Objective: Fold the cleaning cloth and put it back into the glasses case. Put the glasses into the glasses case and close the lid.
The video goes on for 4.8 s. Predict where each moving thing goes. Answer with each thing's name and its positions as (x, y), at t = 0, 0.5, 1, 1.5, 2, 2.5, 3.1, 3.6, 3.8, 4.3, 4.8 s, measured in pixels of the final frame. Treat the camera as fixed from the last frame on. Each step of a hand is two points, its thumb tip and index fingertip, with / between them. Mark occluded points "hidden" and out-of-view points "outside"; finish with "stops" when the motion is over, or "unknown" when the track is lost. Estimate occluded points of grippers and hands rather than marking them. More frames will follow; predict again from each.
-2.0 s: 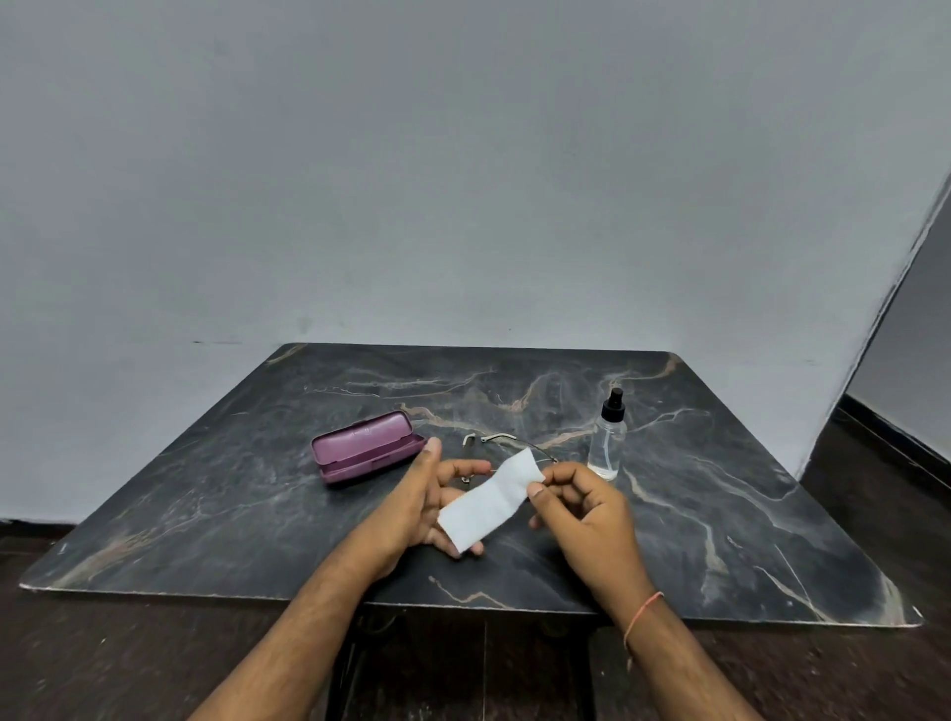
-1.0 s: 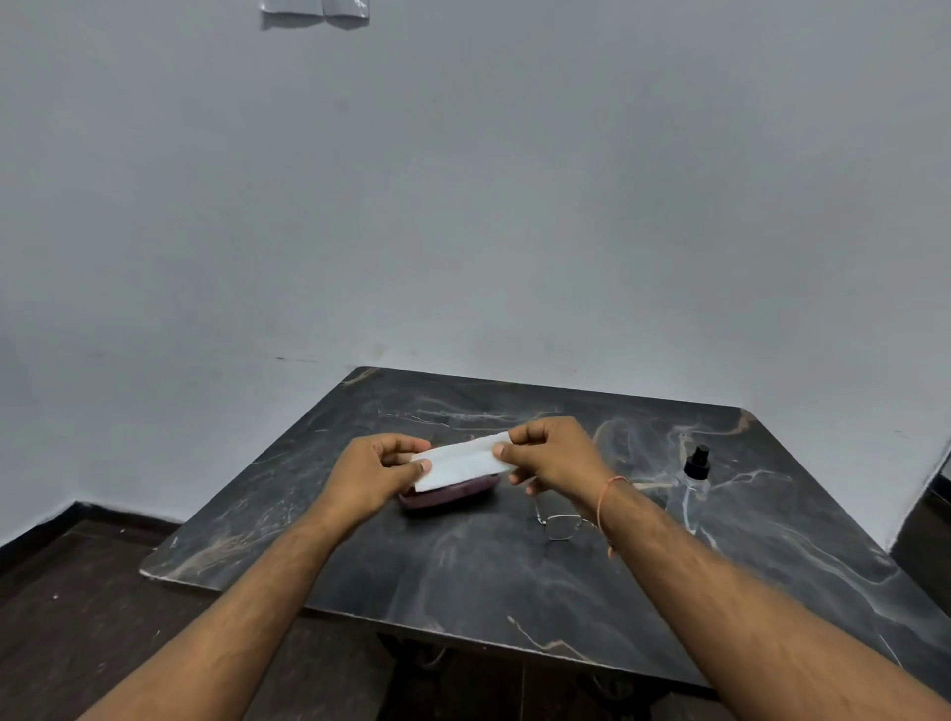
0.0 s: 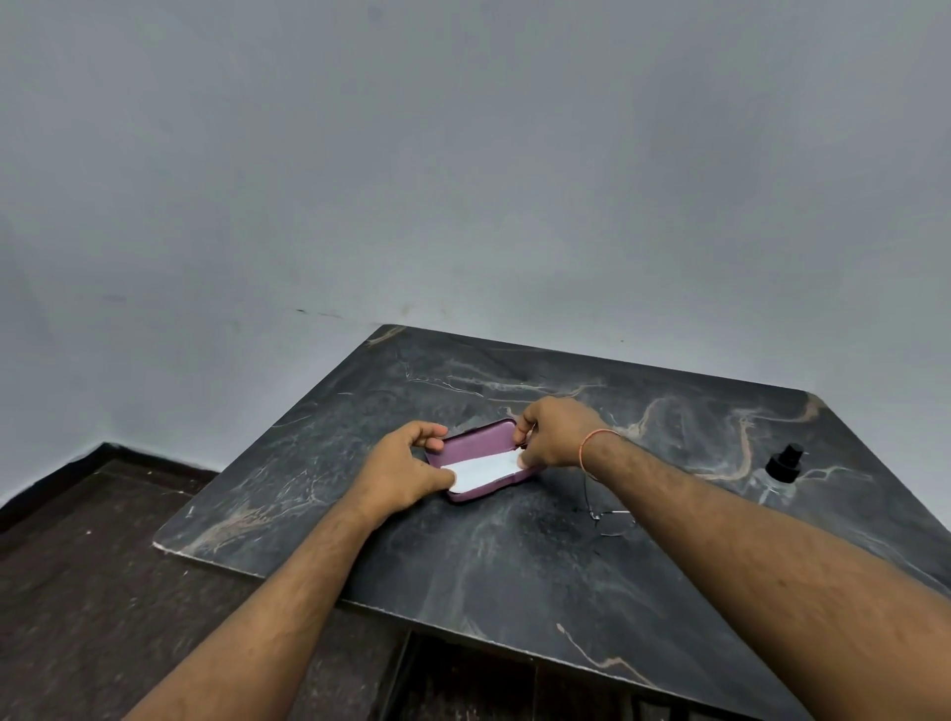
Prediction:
metal-framed glasses: (612, 517) (612, 517) (612, 517) (612, 517) (612, 517) (612, 517) (612, 517) (646, 523) (647, 524) (647, 527) (650, 533)
left hand: (450, 481)/(447, 437) (450, 488)/(451, 438) (438, 476)/(447, 436) (425, 452)/(433, 430) (536, 563)/(532, 482) (572, 589)/(554, 516) (590, 534)/(570, 482) (582, 519)/(577, 481) (576, 514)/(577, 481) (576, 511)/(581, 485) (571, 508)/(586, 503)
right hand: (526, 465)/(523, 450) (535, 465)/(523, 439) (534, 468)/(528, 441) (577, 433)/(569, 422) (709, 595)/(731, 535) (695, 595)/(706, 538) (686, 545)/(701, 505) (696, 531)/(687, 513) (696, 530)/(684, 513) (692, 532)/(681, 519) (688, 533)/(682, 521)

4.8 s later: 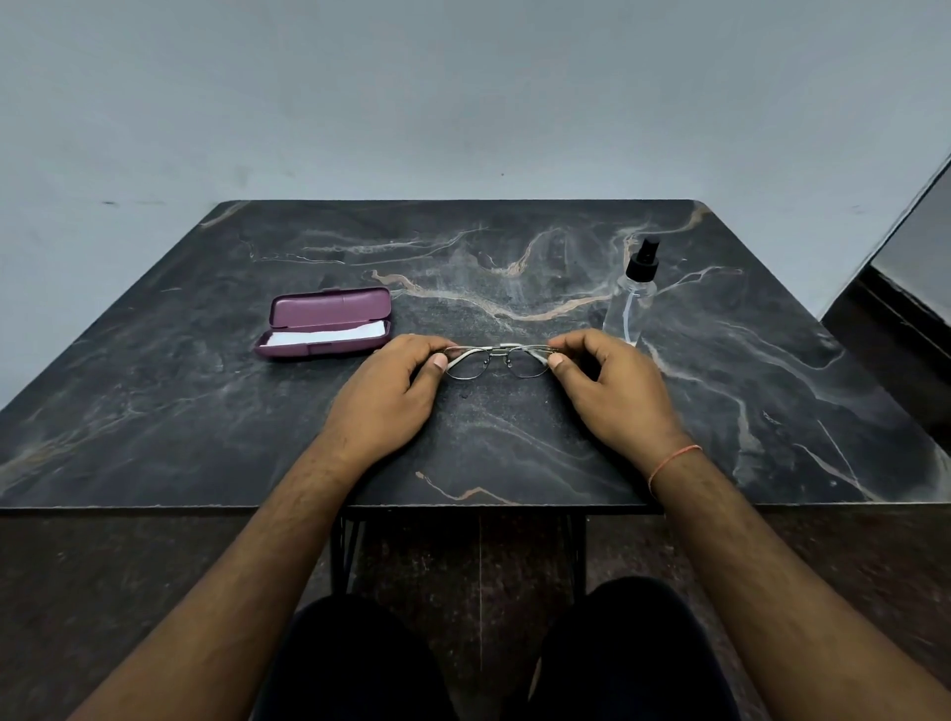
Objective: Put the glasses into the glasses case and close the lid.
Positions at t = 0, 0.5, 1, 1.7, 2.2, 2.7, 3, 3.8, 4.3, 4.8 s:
purple glasses case: (327, 323) (327, 323) (327, 323) (327, 323) (327, 323) (327, 323) (331, 321) (319, 343) (301, 358) (298, 359)
metal-framed glasses: (498, 360) (497, 369) (489, 347) (287, 310) (274, 323) (259, 332) (259, 332) (259, 332) hidden hidden
left hand: (436, 357)/(454, 349) (440, 359)/(460, 353) (237, 329)/(242, 309) (251, 332)/(253, 300) (251, 329)/(257, 296) (250, 326)/(257, 294) (254, 328)/(258, 293) (249, 344)/(255, 305) (241, 326)/(273, 327) (267, 335)/(275, 332)
right hand: (556, 355)/(550, 345) (551, 355)/(541, 346) (551, 344)/(545, 330) (375, 298)/(369, 290) (377, 309)/(372, 316) (346, 310)/(372, 261) (359, 298)/(364, 265) (309, 390)/(322, 288) (335, 381)/(309, 354) (326, 385)/(314, 358)

